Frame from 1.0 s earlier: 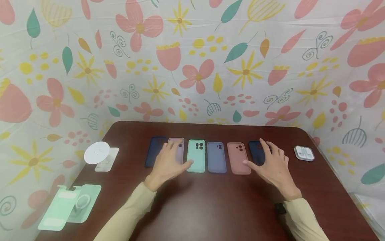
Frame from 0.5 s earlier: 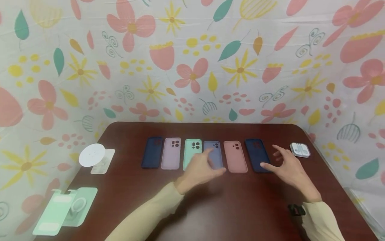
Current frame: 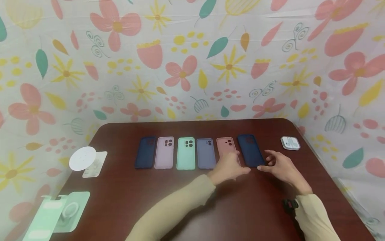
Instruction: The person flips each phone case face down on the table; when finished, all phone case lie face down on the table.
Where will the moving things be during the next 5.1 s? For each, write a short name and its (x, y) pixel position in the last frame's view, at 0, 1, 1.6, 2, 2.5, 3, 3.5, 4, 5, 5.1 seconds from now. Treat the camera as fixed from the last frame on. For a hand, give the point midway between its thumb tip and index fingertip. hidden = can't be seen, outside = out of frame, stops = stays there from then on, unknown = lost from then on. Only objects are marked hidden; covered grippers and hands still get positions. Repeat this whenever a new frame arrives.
left hand: (251, 164) (256, 168) (265, 165) (269, 162) (262, 153) (258, 154) (259, 163) (258, 164) (234, 166) (233, 167)
right hand: (268, 159) (270, 162) (272, 159) (268, 158) (261, 163) (267, 162) (271, 163) (272, 163) (245, 161) (245, 162)

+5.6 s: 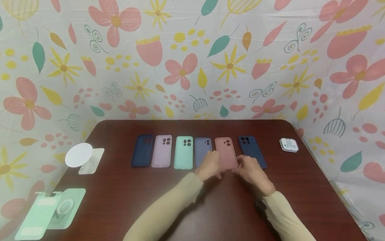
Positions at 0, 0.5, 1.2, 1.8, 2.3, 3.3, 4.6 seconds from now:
left hand: (229, 168) (229, 168) (243, 164) (239, 163) (232, 158) (230, 166) (209, 163)
right hand: (241, 165) (243, 165) (246, 161) (237, 166) (235, 168) (244, 166) (222, 166)

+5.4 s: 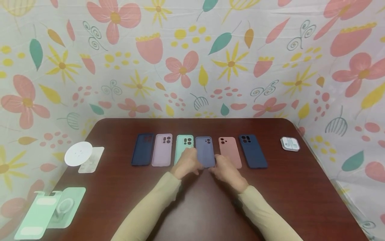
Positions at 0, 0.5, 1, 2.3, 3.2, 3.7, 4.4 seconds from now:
left hand: (205, 165) (206, 166) (212, 164) (216, 158) (205, 157) (205, 163) (205, 163)

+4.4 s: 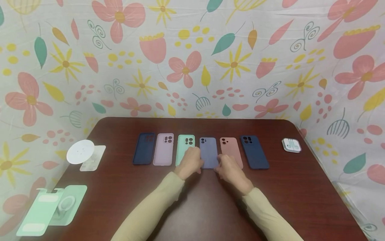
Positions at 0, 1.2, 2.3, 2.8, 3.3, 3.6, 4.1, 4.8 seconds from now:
left hand: (206, 163) (185, 163) (188, 157) (193, 154) (197, 156) (198, 157) (194, 153) (186, 152)
right hand: (223, 165) (194, 166) (195, 164) (198, 160) (200, 157) (199, 156) (194, 160) (194, 164)

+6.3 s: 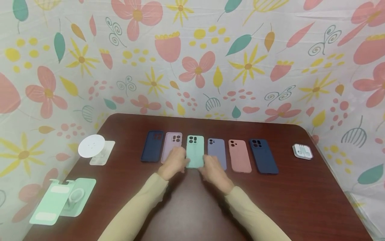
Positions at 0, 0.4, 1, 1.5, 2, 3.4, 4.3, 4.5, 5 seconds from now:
left hand: (192, 162) (193, 162) (175, 151) (170, 157) (171, 158) (178, 158) (182, 155) (181, 155) (174, 151)
right hand: (207, 167) (206, 166) (196, 162) (185, 163) (182, 168) (187, 161) (184, 154) (183, 156) (179, 163)

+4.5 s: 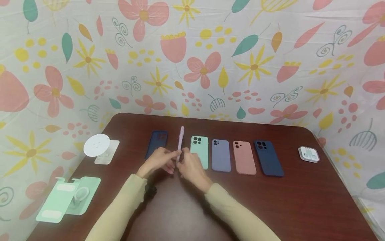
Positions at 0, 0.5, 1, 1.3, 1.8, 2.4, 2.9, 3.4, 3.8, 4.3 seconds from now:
left hand: (185, 155) (178, 152) (176, 154) (175, 156) (173, 161) (169, 153) (153, 154) (155, 155) (157, 152) (160, 152)
right hand: (187, 157) (183, 164) (188, 166) (190, 167) (191, 167) (185, 157) (167, 160) (167, 165) (167, 164) (167, 157)

